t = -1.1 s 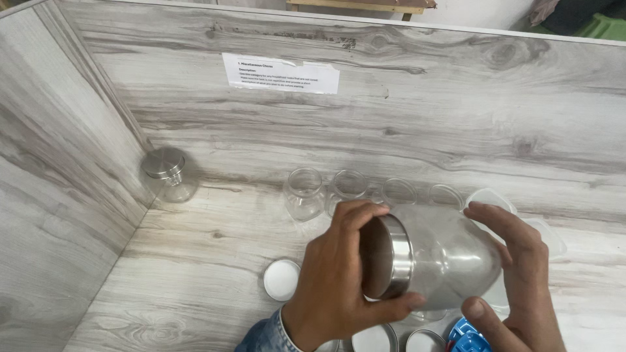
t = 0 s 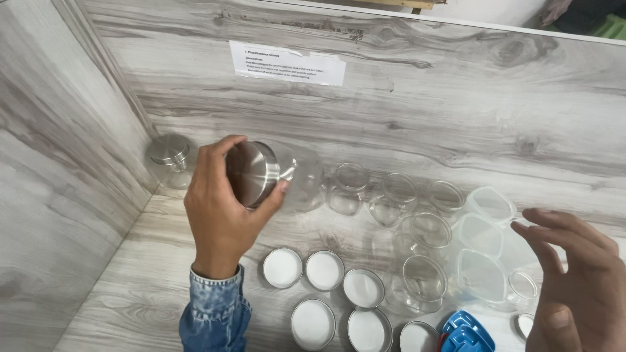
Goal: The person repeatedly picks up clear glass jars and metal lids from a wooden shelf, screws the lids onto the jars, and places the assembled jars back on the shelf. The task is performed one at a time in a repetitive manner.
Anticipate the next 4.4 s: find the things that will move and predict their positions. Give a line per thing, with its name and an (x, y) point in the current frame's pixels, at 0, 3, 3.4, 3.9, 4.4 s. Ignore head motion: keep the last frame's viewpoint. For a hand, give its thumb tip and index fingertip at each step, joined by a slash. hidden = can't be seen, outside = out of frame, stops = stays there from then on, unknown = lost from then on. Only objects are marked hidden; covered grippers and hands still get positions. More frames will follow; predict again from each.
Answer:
small clear glass jar: (289, 178) (221, 175) stops
round metal lid: (252, 174) (214, 158) stops
left hand: (285, 179)/(241, 139) (265, 200)/(217, 170) (300, 209)/(276, 172) (415, 303)/(427, 265) (417, 305)/(406, 287)
right hand: (552, 289)/(549, 237) (545, 239)/(526, 216) (562, 269)/(562, 235) (597, 282)/(592, 249) (591, 282)/(588, 251)

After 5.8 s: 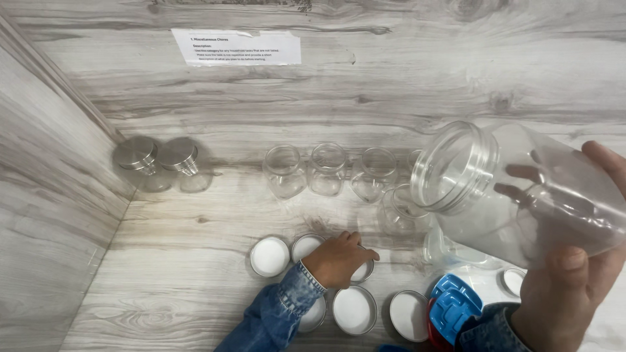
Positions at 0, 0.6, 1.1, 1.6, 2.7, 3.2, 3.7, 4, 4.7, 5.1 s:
large clear glass jar: (518, 194) (524, 191) (526, 193) (492, 194) (405, 244) (433, 247) (443, 259) (430, 265) (443, 272) (455, 269)
round metal lid: (358, 267) (357, 268) (353, 226) (321, 177) (329, 216) (352, 247) (360, 271) (348, 251) (356, 263) (380, 287)
left hand: (343, 278)/(374, 259) (346, 277)/(374, 255) (348, 254)/(361, 202) (338, 205)/(306, 169) (326, 244)/(342, 175) (380, 290)/(358, 196) (380, 341)/(361, 215) (365, 281)/(360, 196) (384, 323)/(365, 212) (409, 315)/(383, 262)
right hand: (565, 249)/(585, 166) (564, 243)/(598, 158) (565, 245)/(598, 160) (521, 237)/(570, 155) (404, 295)/(463, 211) (447, 268)/(483, 197) (499, 283)/(466, 176) (415, 320)/(461, 218) (450, 212)/(436, 175) (528, 278)/(462, 199)

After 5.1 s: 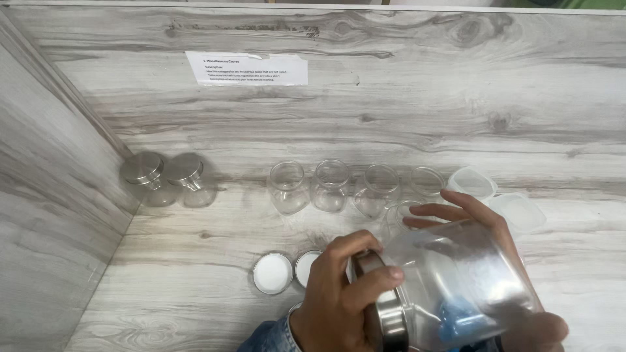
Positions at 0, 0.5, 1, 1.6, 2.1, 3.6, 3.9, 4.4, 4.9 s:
large clear glass jar: (458, 286) (456, 289) (451, 293) (453, 292) (443, 298) (448, 299) (456, 304) (438, 294) (455, 290)
round metal lid: (384, 303) (370, 289) (367, 298) (363, 292) (356, 302) (359, 288) (369, 310) (338, 288) (368, 309)
left hand: (414, 332)/(387, 278) (395, 349)/(374, 244) (405, 341)/(382, 253) (407, 331)/(383, 236) (388, 340)/(375, 251) (379, 334)/(385, 238) (399, 336)/(385, 295) (352, 333)/(361, 244) (401, 318)/(398, 318)
right hand: (529, 294)/(462, 217) (488, 303)/(467, 203) (469, 275)/(448, 216) (474, 296)/(491, 289) (473, 336)/(488, 243) (525, 342)/(530, 311) (475, 349)/(461, 254) (498, 280)/(514, 245) (498, 266)/(485, 236)

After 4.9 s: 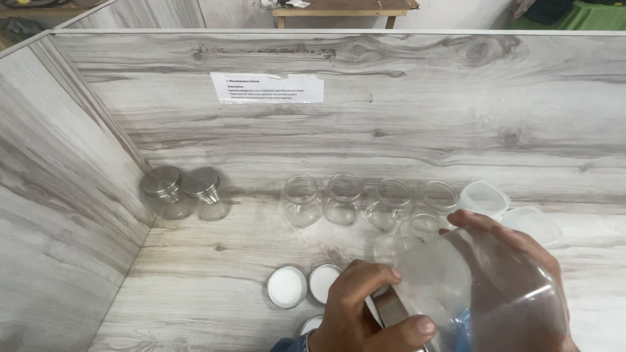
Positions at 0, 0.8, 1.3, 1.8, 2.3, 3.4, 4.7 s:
large clear glass jar: (474, 293) (484, 305) (483, 296) (463, 284) (254, 204) (158, 234) (159, 238)
round metal lid: (390, 311) (394, 314) (395, 307) (385, 274) (224, 198) (147, 216) (145, 221)
round metal lid: (287, 286) (287, 286) (287, 286) (287, 286) (287, 286) (287, 286) (361, 250)
left hand: (423, 320)/(421, 318) (427, 331)/(403, 258) (423, 307)/(398, 251) (414, 333)/(378, 224) (246, 211)/(198, 176) (170, 223)/(147, 205) (365, 288)/(357, 218)
right hand: (515, 269)/(500, 240) (553, 324)/(530, 301) (543, 331)/(515, 265) (536, 316)/(514, 243) (498, 260)/(513, 212) (465, 234)/(491, 193) (439, 268)/(451, 220)

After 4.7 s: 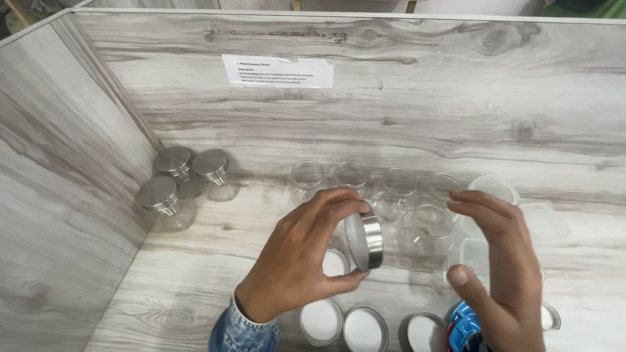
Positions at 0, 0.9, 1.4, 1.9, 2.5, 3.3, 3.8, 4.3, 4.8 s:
clear glass jar: (307, 182) (307, 186) (307, 189) (300, 187) (395, 243) (442, 264) (445, 266) (459, 273) (448, 277)
round metal lid: (364, 238) (327, 179) (305, 178) (296, 174) (312, 249) (374, 270) (374, 268) (379, 282) (381, 296)
left hand: (366, 275)/(362, 205) (354, 193)/(317, 146) (324, 188)/(294, 160) (314, 179)/(283, 155) (358, 286)/(301, 191) (412, 333)/(368, 221) (408, 297)/(374, 205) (413, 320)/(387, 231) (418, 338)/(385, 240)
right hand: (442, 260)/(458, 214) (412, 271)/(432, 200) (418, 269)/(438, 201) (427, 266)/(447, 204) (469, 278)/(447, 189) (507, 296)/(470, 194) (476, 286)/(473, 199) (479, 232)/(474, 178) (506, 294)/(453, 215)

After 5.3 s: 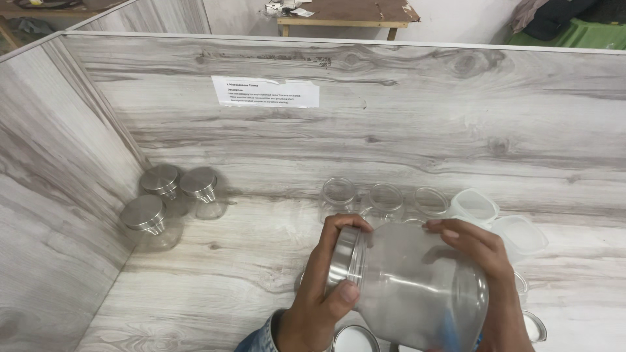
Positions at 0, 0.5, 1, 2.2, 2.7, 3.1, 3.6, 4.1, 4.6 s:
clear glass jar: (421, 284) (436, 302) (425, 286) (418, 281) (417, 282) (405, 277) (420, 287) (415, 275) (420, 269)
round metal lid: (343, 262) (357, 319) (345, 283) (348, 288) (340, 282) (325, 269) (342, 294) (325, 265) (331, 255)
left hand: (359, 282)/(365, 227) (386, 312)/(365, 271) (374, 323)/(352, 231) (381, 338)/(349, 235) (366, 323)/(346, 230) (344, 294)/(340, 219) (371, 331)/(350, 240) (342, 296)/(343, 218) (348, 283)/(348, 211)
right hand: (438, 238)/(429, 218) (455, 246)/(436, 220) (451, 328)/(445, 223) (457, 313)/(437, 227) (431, 319)/(435, 218) (398, 340)/(442, 230) (423, 273)/(443, 200) (435, 309)/(443, 216) (418, 318)/(462, 213)

